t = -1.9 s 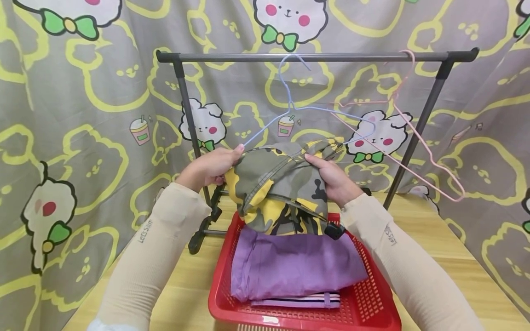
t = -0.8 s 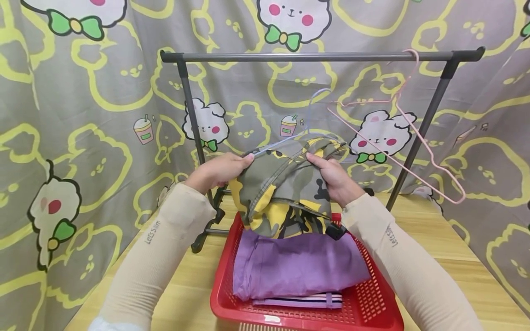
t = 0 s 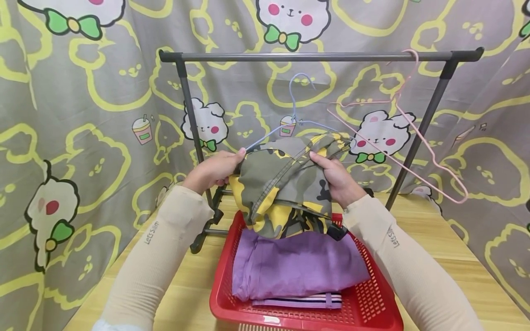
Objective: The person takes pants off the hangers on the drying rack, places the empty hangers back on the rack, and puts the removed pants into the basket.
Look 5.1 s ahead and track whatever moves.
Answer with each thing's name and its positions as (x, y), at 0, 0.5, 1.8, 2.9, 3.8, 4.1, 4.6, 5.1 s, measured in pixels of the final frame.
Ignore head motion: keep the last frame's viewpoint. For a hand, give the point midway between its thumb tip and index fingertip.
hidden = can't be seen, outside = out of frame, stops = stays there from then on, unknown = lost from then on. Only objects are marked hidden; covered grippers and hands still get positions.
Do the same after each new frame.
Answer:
camouflage pants: (286, 185) (288, 183) (298, 177) (304, 176) (308, 178) (311, 180) (310, 180) (310, 185)
light blue wire hanger: (295, 136) (292, 135) (288, 133) (284, 131) (279, 131) (274, 131) stops
left hand: (240, 161) (240, 160) (237, 158) (230, 154) (225, 154) (222, 155) stops
right hand: (310, 157) (312, 154) (329, 144) (337, 148) (343, 150) (345, 152) (350, 152) (355, 150)

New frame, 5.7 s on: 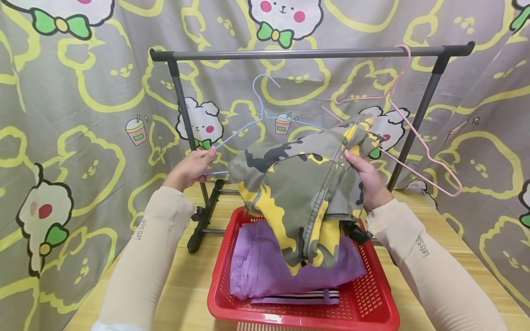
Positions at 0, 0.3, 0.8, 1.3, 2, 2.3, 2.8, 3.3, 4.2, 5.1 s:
camouflage pants: (305, 189) (304, 199) (297, 210) (300, 216) (305, 222) (304, 223) (303, 230) (296, 228) (286, 246) (285, 252)
light blue wire hanger: (265, 133) (267, 139) (268, 142) (261, 137) (248, 127) (247, 127) (250, 132) (252, 133) stops
left hand: (216, 156) (213, 157) (212, 156) (208, 153) (201, 150) (201, 150) (205, 151) (205, 152) (209, 152) (210, 152)
right hand: (344, 155) (340, 161) (334, 169) (338, 171) (342, 172) (341, 174) (332, 180) (325, 182) (320, 209) (314, 232)

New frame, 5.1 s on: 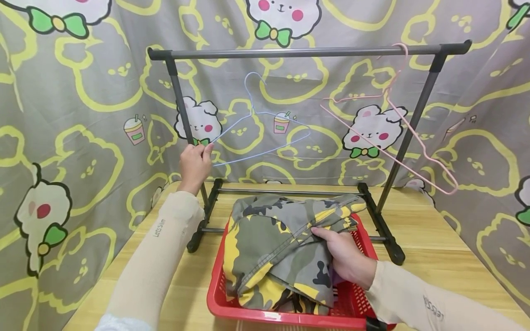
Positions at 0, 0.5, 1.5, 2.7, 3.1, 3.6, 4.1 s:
right hand: (312, 230) (322, 227) (297, 196) (272, 228) (273, 234) (274, 240) (278, 239)

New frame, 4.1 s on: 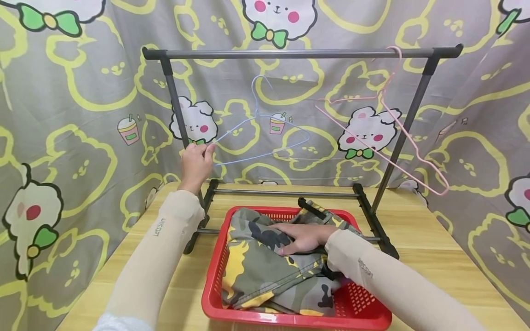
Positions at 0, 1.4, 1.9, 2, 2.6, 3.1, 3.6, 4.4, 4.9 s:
light blue wire hanger: (257, 136) (253, 137) (254, 136) (255, 136) (254, 138) (252, 140) (253, 135) (256, 121) (256, 115)
left hand: (210, 150) (206, 151) (205, 151) (206, 152) (204, 152) (200, 154) (195, 153) (193, 145) (192, 140)
right hand: (273, 240) (306, 244) (290, 232) (276, 226) (256, 245) (278, 215) (320, 190) (382, 169) (400, 159)

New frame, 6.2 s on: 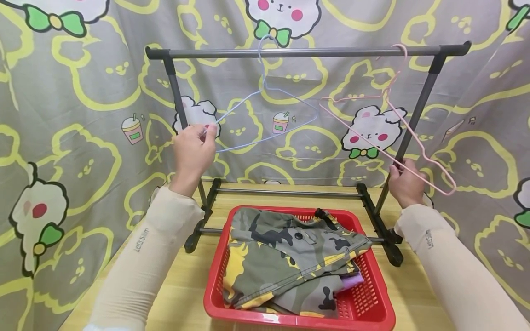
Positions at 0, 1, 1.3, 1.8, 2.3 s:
light blue wire hanger: (265, 113) (270, 122) stops
left hand: (211, 133) (218, 147) (222, 150) (227, 151) (226, 151)

